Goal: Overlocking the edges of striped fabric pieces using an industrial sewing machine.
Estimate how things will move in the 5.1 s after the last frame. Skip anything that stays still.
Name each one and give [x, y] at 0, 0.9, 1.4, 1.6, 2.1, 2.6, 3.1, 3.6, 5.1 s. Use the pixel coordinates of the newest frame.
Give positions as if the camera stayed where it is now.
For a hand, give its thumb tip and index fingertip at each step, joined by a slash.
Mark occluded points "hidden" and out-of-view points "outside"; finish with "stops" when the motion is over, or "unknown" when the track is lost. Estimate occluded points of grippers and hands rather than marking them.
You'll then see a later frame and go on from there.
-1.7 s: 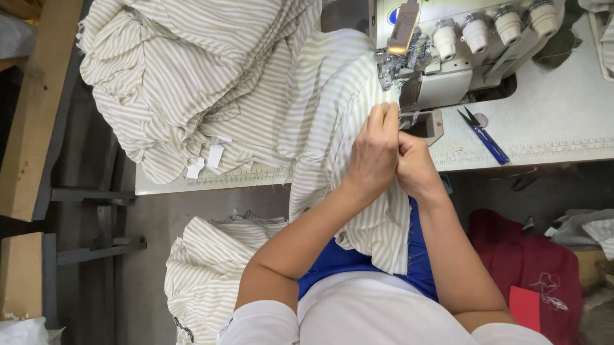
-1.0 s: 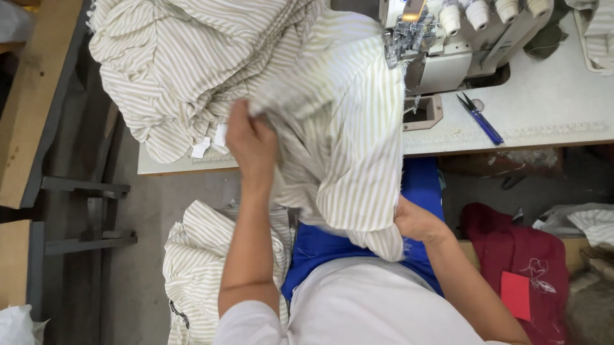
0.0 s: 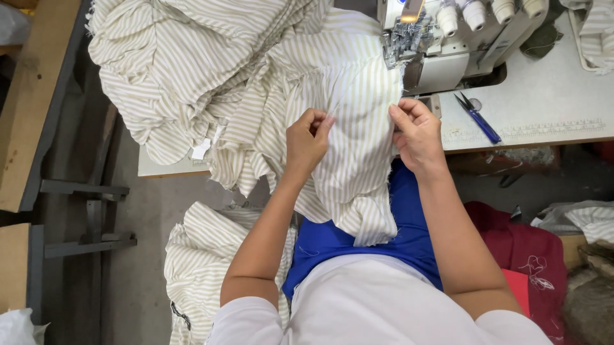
beige and white striped garment piece: [321, 120] [315, 120] [320, 113] [320, 111] [320, 112] [318, 120] [311, 131] [319, 125] [320, 110]
left hand: [335, 119]/[329, 122] [367, 94]/[371, 89] [393, 92]/[401, 77] [394, 93]/[403, 75] [393, 91]/[403, 74] [390, 89]/[400, 70] [392, 92]/[398, 72] [394, 94]/[402, 77] [398, 89]/[405, 69]

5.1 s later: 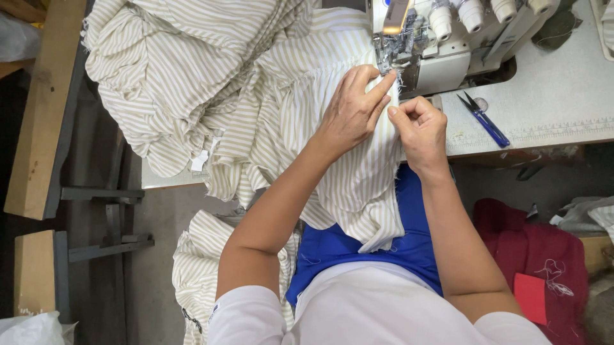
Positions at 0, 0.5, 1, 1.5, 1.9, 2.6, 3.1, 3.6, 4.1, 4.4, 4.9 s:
right hand: [393, 106]/[396, 115] [405, 90]/[404, 93] [410, 76]/[408, 76] [398, 66]/[395, 63] [415, 82]/[407, 90] [385, 110]/[392, 118] [407, 86]/[404, 88] [398, 64]/[398, 62] [399, 72]/[408, 80] [398, 74]/[409, 81] [404, 99]/[403, 107]

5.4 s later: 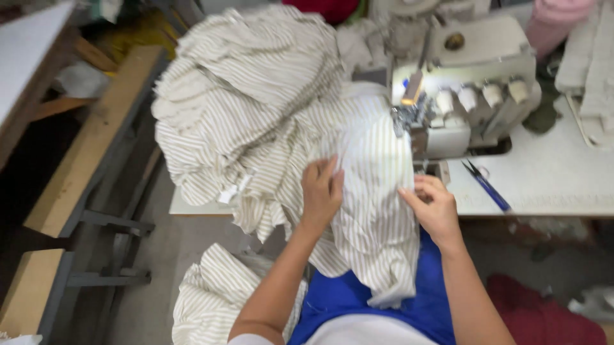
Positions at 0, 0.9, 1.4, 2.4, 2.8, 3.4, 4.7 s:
left hand: [342, 172]/[336, 156] [320, 174]/[318, 168] [419, 193]/[405, 181] [406, 186]/[402, 181] [419, 191]/[404, 179] [395, 152]/[390, 152] [400, 185]/[402, 176]
right hand: [403, 191]/[408, 186] [404, 213]/[412, 209] [399, 216]/[400, 217] [414, 207]/[421, 203] [398, 219]/[399, 220] [406, 177]/[404, 179] [415, 175]/[411, 171]

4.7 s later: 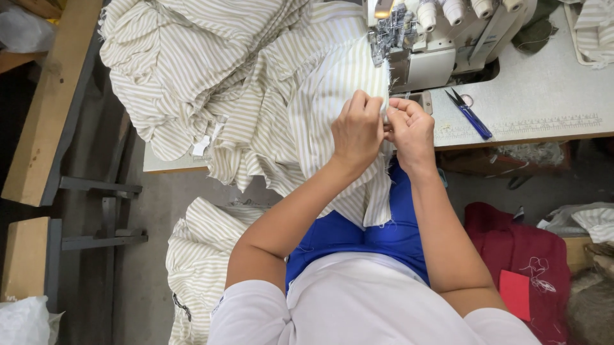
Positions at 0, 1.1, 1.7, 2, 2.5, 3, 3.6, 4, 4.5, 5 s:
beige and white striped garment piece: [313, 113] [305, 113] [306, 115] [300, 127] [309, 125] [316, 115] stops
left hand: [375, 119]/[376, 108] [377, 95]/[381, 76] [378, 92]/[382, 72] [364, 95]/[375, 75] [333, 121]/[342, 119] [352, 118]/[353, 113] [366, 118]/[364, 110] [355, 113]/[357, 110] [332, 91]/[338, 100] [323, 93]/[330, 99]
right hand: [391, 107]/[388, 103] [379, 102]/[379, 107] [383, 97]/[382, 101] [382, 99]/[382, 102] [381, 104]/[381, 107] [388, 102]/[390, 108] stops

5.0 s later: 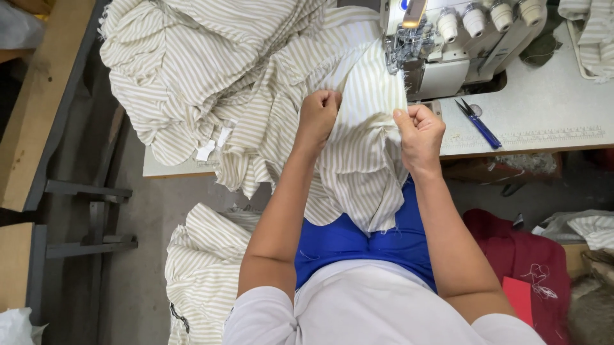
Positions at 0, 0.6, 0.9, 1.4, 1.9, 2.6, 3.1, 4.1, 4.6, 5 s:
beige and white striped garment piece: [326, 117] [326, 115] [322, 115] [321, 110] [317, 108] [313, 125] [318, 132] [316, 123] [315, 119] [315, 115]
left hand: [332, 98]/[339, 104] [330, 81]/[328, 72] [385, 98]/[395, 85] [382, 93]/[394, 82] [378, 89]/[391, 82] [374, 79]/[384, 71] [311, 136]/[304, 136] [284, 122]/[281, 116] [342, 113]/[338, 98] [388, 109]/[393, 100]
right hand: [398, 109]/[397, 113] [398, 110]/[398, 115] [401, 109]/[399, 114] [399, 108]/[398, 112] [400, 108]/[398, 113] [399, 102]/[400, 109] [372, 160]/[371, 161] [392, 113]/[390, 115] [397, 110]/[401, 114] [395, 115]/[396, 126]

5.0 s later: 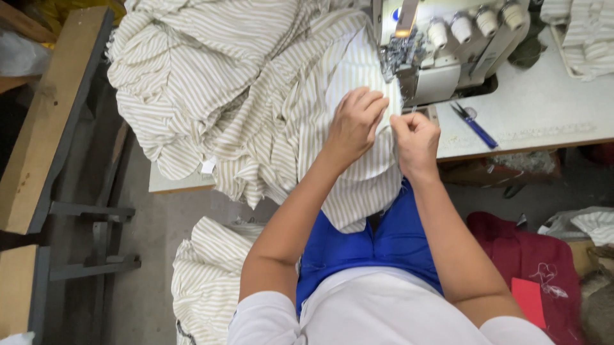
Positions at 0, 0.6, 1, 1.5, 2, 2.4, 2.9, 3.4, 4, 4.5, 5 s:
beige and white striped garment piece: [315, 120] [312, 118] [314, 134] [316, 136] [317, 135] [316, 134] [321, 122] [319, 125] [315, 126] stops
left hand: [384, 110]/[389, 102] [354, 98]/[353, 87] [331, 107]/[327, 104] [337, 122]/[335, 117] [333, 119]/[331, 116] [337, 126]/[340, 125] [357, 127]/[356, 114] [358, 135]/[362, 120] [369, 126]/[365, 116] [362, 129]/[364, 125] [390, 118]/[395, 100]
right hand: [392, 116]/[394, 126] [387, 120]/[389, 131] [398, 118]/[400, 121] [398, 112]/[400, 111] [401, 115]/[404, 114] [399, 120]/[401, 122] [402, 121]/[403, 127] [398, 118]/[404, 118] [400, 118]/[399, 120] [396, 118]/[394, 122] [394, 117]/[394, 122]

